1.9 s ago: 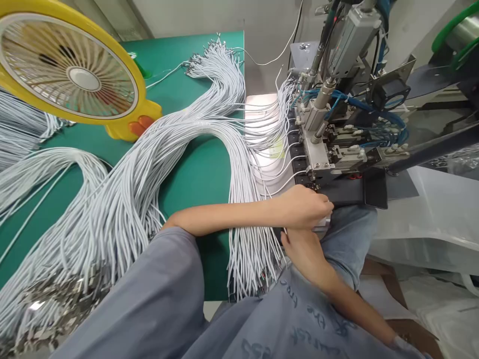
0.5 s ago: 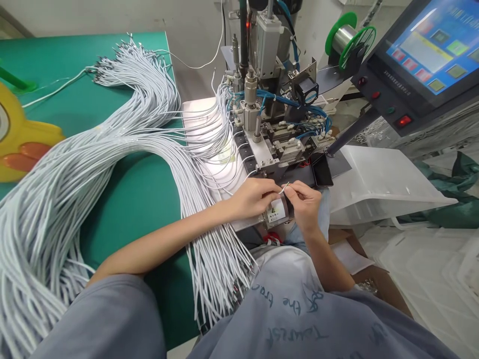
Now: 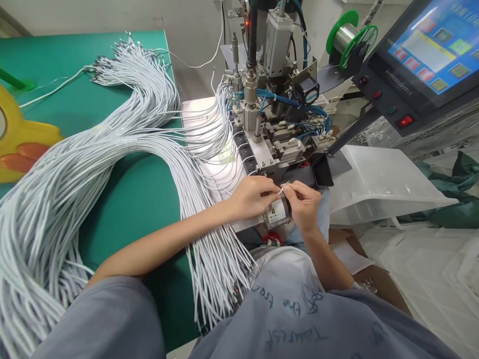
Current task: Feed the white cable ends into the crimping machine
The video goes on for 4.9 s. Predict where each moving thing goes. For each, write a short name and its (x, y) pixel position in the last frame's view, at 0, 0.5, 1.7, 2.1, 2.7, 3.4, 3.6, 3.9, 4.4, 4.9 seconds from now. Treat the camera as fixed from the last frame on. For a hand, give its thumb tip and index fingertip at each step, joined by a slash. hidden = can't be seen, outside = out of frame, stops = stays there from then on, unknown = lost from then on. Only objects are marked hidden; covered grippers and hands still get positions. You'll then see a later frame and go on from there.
white cable: (281, 190) (280, 189) (269, 181) (268, 180) (252, 178) (248, 178) (248, 178) hidden hidden hidden
white cable: hidden hidden hidden hidden hidden (256, 245) (284, 202) (284, 190) (282, 190) (279, 188)
left hand: (279, 194)/(280, 197) (276, 190)/(276, 195) (260, 190)/(268, 186) (260, 189)/(264, 188) (244, 180)/(246, 184) (282, 198)/(277, 202) (287, 201)/(288, 200) (278, 190)/(284, 195) (278, 193)/(281, 197) (267, 189)/(271, 193)
right hand: (285, 186)/(279, 193) (284, 183)/(285, 197) (274, 181)/(275, 185) (272, 180)/(275, 185) (245, 216)/(236, 217) (252, 222)/(252, 230) (279, 203)/(281, 206) (289, 186)/(287, 186) (282, 191)/(279, 194) (281, 188)/(280, 197)

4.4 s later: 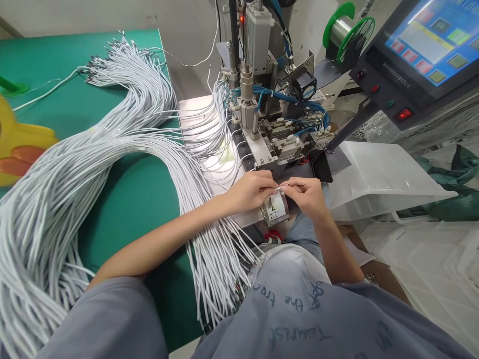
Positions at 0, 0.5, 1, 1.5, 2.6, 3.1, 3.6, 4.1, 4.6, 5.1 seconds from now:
white cable: (281, 186) (278, 185) (272, 179) (268, 178) (256, 173) (249, 173) hidden hidden hidden hidden
white cable: hidden hidden hidden hidden (248, 225) (287, 203) (285, 194) (283, 193) (282, 189) (279, 187)
left hand: (277, 190)/(280, 194) (266, 187)/(270, 190) (261, 186)/(266, 187) (259, 188)/(268, 183) (246, 182)/(249, 186) (290, 207)/(294, 200) (283, 196)/(289, 201) (281, 194)/(285, 201) (279, 192)/(282, 198) (275, 188)/(276, 193)
right hand: (281, 188)/(279, 191) (281, 185)/(280, 194) (282, 178)/(277, 182) (273, 178)/(274, 182) (260, 233)/(258, 230) (288, 205)/(292, 204) (289, 193)/(286, 194) (287, 188)/(284, 194) (284, 188)/(282, 192) (283, 183)/(282, 193)

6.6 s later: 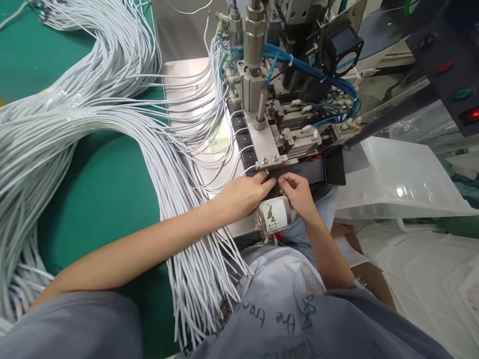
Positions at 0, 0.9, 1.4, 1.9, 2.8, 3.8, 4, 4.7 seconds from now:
white cable: (272, 178) (253, 171) (246, 178) (246, 178) hidden hidden hidden hidden
white cable: hidden (246, 238) (260, 256) (277, 252) (291, 208) (288, 201) (286, 200) (274, 183)
left hand: (256, 191)/(269, 182) (239, 180)/(244, 184) (291, 233)/(278, 233) (301, 240)/(304, 229) (289, 208)/(290, 214) (268, 198)/(273, 201) (279, 200)/(278, 205) (259, 189)/(267, 185)
right hand: (278, 179)/(279, 186) (279, 216)/(276, 218) (251, 241)/(249, 245) (267, 227)/(266, 227) (293, 202)/(287, 199) (291, 197)/(295, 214) (291, 193)/(293, 210) (279, 180)/(278, 185)

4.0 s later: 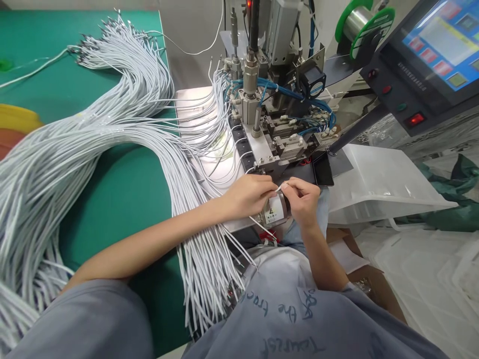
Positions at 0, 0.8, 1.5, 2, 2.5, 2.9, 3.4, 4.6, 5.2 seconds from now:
white cable: (279, 187) (270, 180) (270, 180) (267, 181) (252, 171) (249, 171) hidden hidden hidden
white cable: (263, 228) (263, 228) (263, 228) (263, 228) (263, 228) (282, 202) (281, 191) (277, 186) (275, 182)
left hand: (274, 191)/(274, 197) (257, 187)/(264, 185) (257, 188)/(265, 183) (253, 187)/(254, 191) (241, 177)/(244, 182) (281, 200)/(280, 198) (277, 191)/(283, 195) (273, 188)/(273, 192) (265, 188)/(266, 190)
right hand: (283, 184)/(286, 198) (274, 179)/(273, 183) (273, 178)/(273, 183) (270, 176)/(276, 185) (277, 216)/(277, 216) (285, 206)/(288, 197) (284, 190)/(282, 191) (282, 183)/(280, 194) (281, 180)/(277, 186)

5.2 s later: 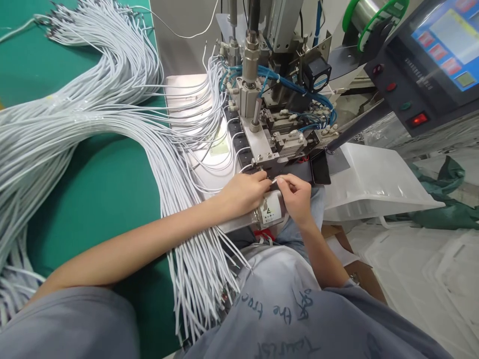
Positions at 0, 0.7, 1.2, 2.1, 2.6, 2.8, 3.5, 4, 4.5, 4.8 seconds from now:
white cable: (273, 182) (268, 178) (267, 178) (251, 170) (244, 172) (244, 172) hidden hidden hidden hidden
white cable: hidden hidden hidden hidden (280, 211) (278, 190) (276, 186) (275, 184) (273, 185) (273, 181)
left hand: (263, 187)/(263, 189) (254, 186)/(263, 182) (255, 187)/(263, 183) (238, 179)/(243, 180) (283, 200)/(280, 201) (273, 192)/(276, 194) (271, 185)/(277, 189) (267, 184)/(274, 189) (260, 187)/(265, 191) (262, 185)/(264, 189)
right hand: (280, 179)/(275, 185) (272, 177)/(271, 180) (271, 178)/(271, 181) (269, 212)/(266, 216) (274, 207)/(275, 209) (279, 189)/(283, 177) (279, 182)/(276, 186) (279, 183)/(276, 193) (277, 183)/(281, 198) (279, 180)/(273, 185)

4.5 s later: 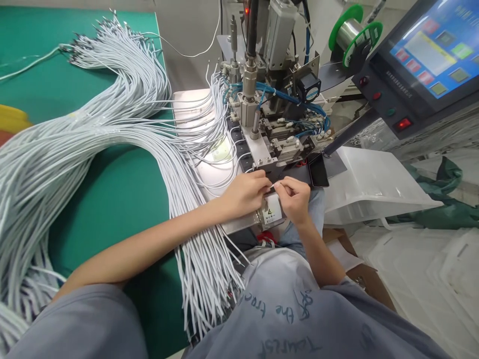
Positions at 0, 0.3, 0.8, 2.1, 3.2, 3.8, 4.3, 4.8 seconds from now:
white cable: (272, 185) (273, 182) (269, 179) (263, 182) (244, 173) hidden hidden hidden
left hand: (261, 188)/(266, 192) (263, 187)/(265, 190) (254, 188)/(264, 183) (246, 191)/(247, 197) (279, 194)/(285, 196) (275, 194)/(280, 200) (276, 191)/(277, 198) (274, 190)/(274, 195)
right hand: (277, 183)/(281, 198) (278, 181)/(274, 186) (271, 179)/(271, 183) (277, 175)/(279, 184) (288, 192)/(286, 191) (282, 191)/(280, 197) (281, 191)/(280, 197) (282, 190)/(283, 203)

